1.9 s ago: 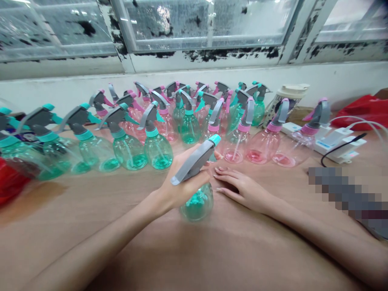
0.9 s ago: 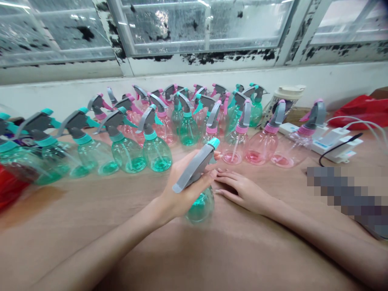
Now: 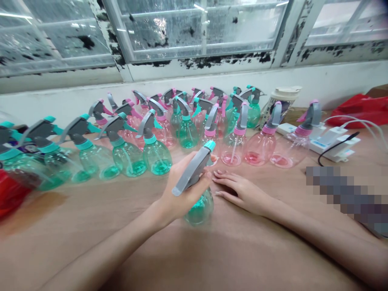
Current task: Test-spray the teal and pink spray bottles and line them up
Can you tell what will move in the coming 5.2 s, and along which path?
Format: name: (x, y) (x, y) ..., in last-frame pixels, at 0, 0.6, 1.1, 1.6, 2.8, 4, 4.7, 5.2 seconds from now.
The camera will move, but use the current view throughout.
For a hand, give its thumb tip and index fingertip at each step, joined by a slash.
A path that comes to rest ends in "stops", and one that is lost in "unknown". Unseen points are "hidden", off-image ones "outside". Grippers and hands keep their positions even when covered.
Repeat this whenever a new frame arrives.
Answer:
teal spray bottle with grey trigger head: (196, 191) (197, 191) (197, 191) (197, 190) (192, 189) (184, 150) (182, 144) (182, 144)
pink spray bottle with grey trigger head: (210, 136) (210, 136) (210, 136) (210, 136) (210, 136) (208, 141) (220, 161) (237, 198)
left hand: (212, 173)/(214, 162) (213, 172)/(214, 162) (209, 172)/(210, 175) (212, 172)/(215, 161) (201, 202)/(187, 179) (191, 158)/(173, 146) (192, 153)/(174, 144) (198, 178)/(188, 165)
right hand: (219, 194)/(210, 181) (219, 194)/(211, 181) (219, 194)/(211, 181) (219, 194)/(211, 181) (217, 193)/(210, 181) (203, 141)/(212, 132) (214, 166)/(218, 156) (230, 213)/(235, 189)

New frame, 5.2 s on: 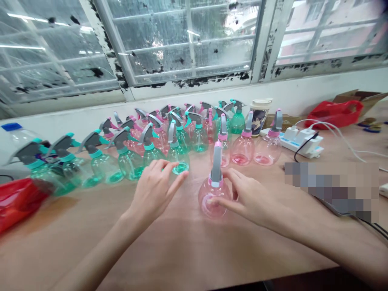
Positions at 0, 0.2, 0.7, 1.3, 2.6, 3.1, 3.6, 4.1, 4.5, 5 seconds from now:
pink spray bottle with grey trigger head: (215, 187) (209, 199) (193, 202) (192, 189) (188, 181) stops
left hand: (186, 174)/(180, 166) (203, 200)/(198, 173) (201, 183)/(202, 164) (198, 179)/(203, 172) (193, 178)/(197, 172) (196, 177)/(202, 161) (199, 176)/(202, 156) (197, 176)/(201, 164) (195, 175)/(199, 165) (195, 175)/(200, 155)
right hand: (211, 198)/(218, 183) (201, 215)/(212, 193) (189, 229)/(192, 191) (211, 193)/(206, 183) stops

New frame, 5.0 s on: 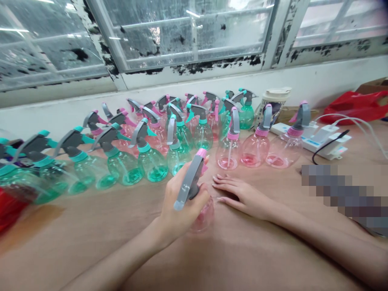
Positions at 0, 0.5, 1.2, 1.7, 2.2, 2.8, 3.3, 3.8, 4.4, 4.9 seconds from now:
left hand: (202, 186)/(207, 161) (202, 187)/(207, 160) (202, 188)/(202, 183) (204, 184)/(209, 156) (204, 183)/(208, 154) (205, 184)/(205, 181) (204, 183)/(209, 162) (204, 186)/(210, 159) (204, 187)/(210, 161) (202, 186)/(208, 166)

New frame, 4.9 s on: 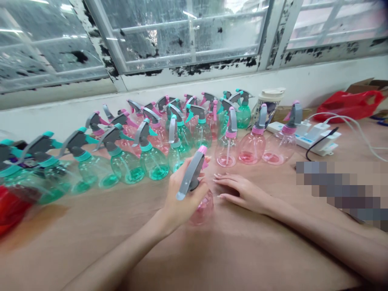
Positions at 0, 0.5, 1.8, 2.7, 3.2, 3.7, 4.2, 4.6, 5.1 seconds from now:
pink spray bottle with grey trigger head: (198, 193) (199, 194) (205, 154) (204, 143) stops
pink spray bottle with grey trigger head: (228, 143) (228, 143) (228, 143) (228, 143) (232, 143) (234, 179) (211, 216) (208, 215) (207, 196)
left hand: (203, 181)/(208, 162) (202, 180)/(203, 155) (195, 197)/(194, 185) (192, 194)/(192, 188) (192, 192)/(191, 185) (224, 185)/(211, 159) (221, 190)/(216, 167) (207, 189)/(216, 173) (206, 185)/(209, 180)
right hand: (221, 196)/(214, 183) (219, 203)/(213, 184) (203, 167)/(210, 144) (234, 142)/(240, 136) (224, 143)/(232, 139) (220, 182)/(230, 168) (199, 241)/(201, 193) (225, 210)/(218, 189) (219, 206)/(213, 184)

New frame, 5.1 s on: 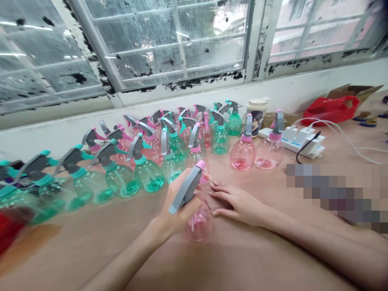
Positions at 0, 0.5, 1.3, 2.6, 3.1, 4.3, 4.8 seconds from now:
left hand: (198, 196)/(200, 191) (198, 196)/(202, 187) (202, 194)/(206, 188) (200, 192)/(206, 176) (200, 192)/(207, 175) (202, 188)/(205, 175) (202, 188)/(205, 175)

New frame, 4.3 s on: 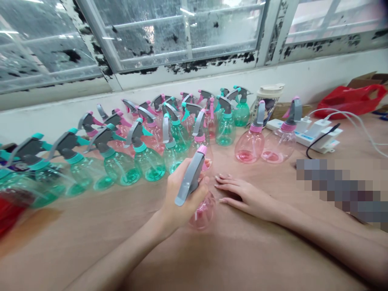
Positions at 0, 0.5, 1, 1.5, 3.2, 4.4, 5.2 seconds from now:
pink spray bottle with grey trigger head: (199, 195) (199, 194) (199, 195) (198, 195) (198, 196) (199, 200) (236, 156)
left hand: (205, 179)/(210, 165) (206, 179)/(210, 166) (206, 177)/(207, 172) (206, 179)/(207, 170) (208, 180)/(209, 168) (219, 186)/(208, 165) (216, 212)/(221, 196)
right hand: (222, 203)/(213, 188) (222, 202)/(213, 187) (222, 202)/(213, 187) (222, 203)/(213, 187) (222, 203)/(213, 187) (185, 228)/(185, 184) (231, 170)/(240, 155)

